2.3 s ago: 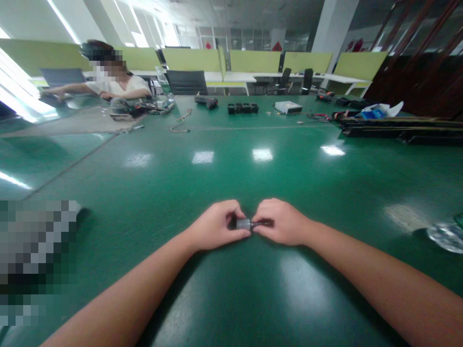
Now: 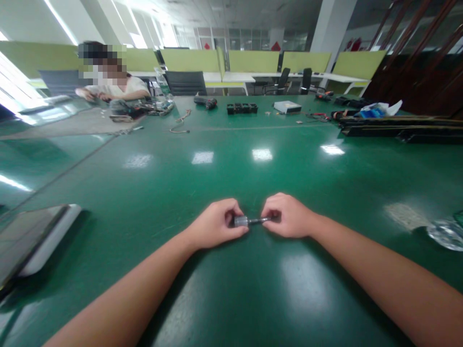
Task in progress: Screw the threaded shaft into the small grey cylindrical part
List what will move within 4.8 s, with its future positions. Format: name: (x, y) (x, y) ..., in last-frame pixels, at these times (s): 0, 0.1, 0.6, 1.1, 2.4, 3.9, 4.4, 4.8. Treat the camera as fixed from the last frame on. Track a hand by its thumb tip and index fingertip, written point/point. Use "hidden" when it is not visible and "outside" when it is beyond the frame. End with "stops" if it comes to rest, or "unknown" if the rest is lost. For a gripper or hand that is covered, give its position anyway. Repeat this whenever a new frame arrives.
left hand: (246, 229)/(239, 222) (246, 229)/(239, 222) (245, 229)/(238, 222) (246, 229)/(239, 222) (248, 230)/(251, 221) (248, 230)/(243, 222) stops
right hand: (266, 224)/(266, 223) (267, 223)/(267, 223) (274, 219)/(273, 219) (268, 223)/(265, 221) (258, 218)/(261, 215) (254, 227)/(252, 222) stops

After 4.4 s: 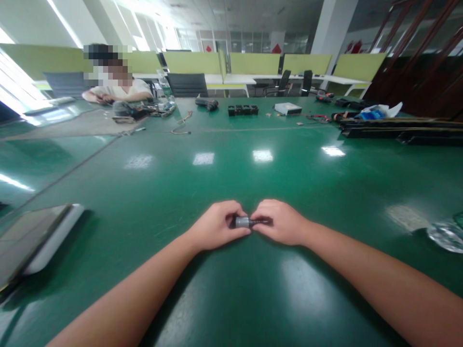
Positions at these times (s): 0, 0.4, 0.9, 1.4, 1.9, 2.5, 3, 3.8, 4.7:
right hand: (254, 228)/(252, 226) (257, 228)/(254, 226) (258, 228)/(256, 225) (263, 228)/(264, 225) (268, 226)/(268, 223) (273, 223)/(273, 223) (266, 229)/(251, 205) (262, 225)/(264, 223) (262, 226)/(264, 223)

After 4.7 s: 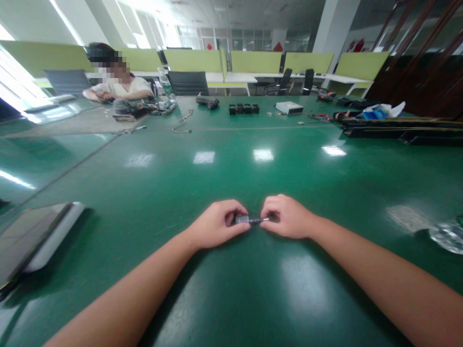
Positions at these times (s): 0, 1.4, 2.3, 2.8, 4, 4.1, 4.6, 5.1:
right hand: (262, 226)/(264, 223) (258, 230)/(255, 226) (259, 230)/(260, 226) (263, 228)/(264, 225) (274, 224)/(274, 223) (268, 225)/(269, 223) (266, 226)/(257, 215) (257, 220)/(261, 219)

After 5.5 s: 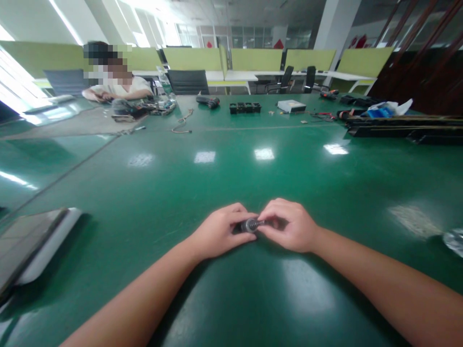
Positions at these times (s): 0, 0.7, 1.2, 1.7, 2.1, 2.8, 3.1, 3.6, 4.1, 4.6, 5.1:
left hand: (256, 237)/(262, 224) (251, 229)/(250, 223) stops
right hand: (259, 230)/(261, 226) (261, 227)/(265, 225) (258, 230)/(255, 222) (258, 231)/(255, 227) (260, 232)/(257, 228) (262, 230)/(260, 227) (264, 231)/(262, 228) (266, 230)/(266, 227) (267, 230)/(268, 227) (269, 230)/(270, 227) (272, 229)/(272, 226)

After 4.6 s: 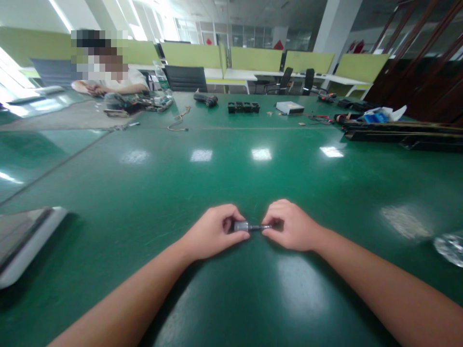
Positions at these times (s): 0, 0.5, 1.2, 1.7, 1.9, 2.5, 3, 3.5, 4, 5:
right hand: (264, 233)/(266, 231) (267, 232)/(268, 229) (276, 229)/(275, 228) (264, 236)/(251, 222) (265, 233)/(253, 214) (262, 231)/(264, 229) (258, 234)/(256, 225) (256, 234)/(254, 230) (255, 233)/(253, 230) (256, 235)/(256, 232)

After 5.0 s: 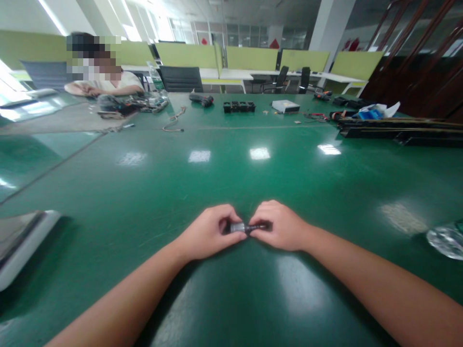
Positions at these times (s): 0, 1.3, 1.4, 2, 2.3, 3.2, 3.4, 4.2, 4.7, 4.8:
right hand: (252, 234)/(251, 231) (259, 233)/(260, 230) (259, 232)/(260, 230) (260, 232)/(261, 230) (262, 232)/(264, 229) (259, 237)/(242, 215) (263, 231)/(249, 217) (259, 227)/(258, 228) stops

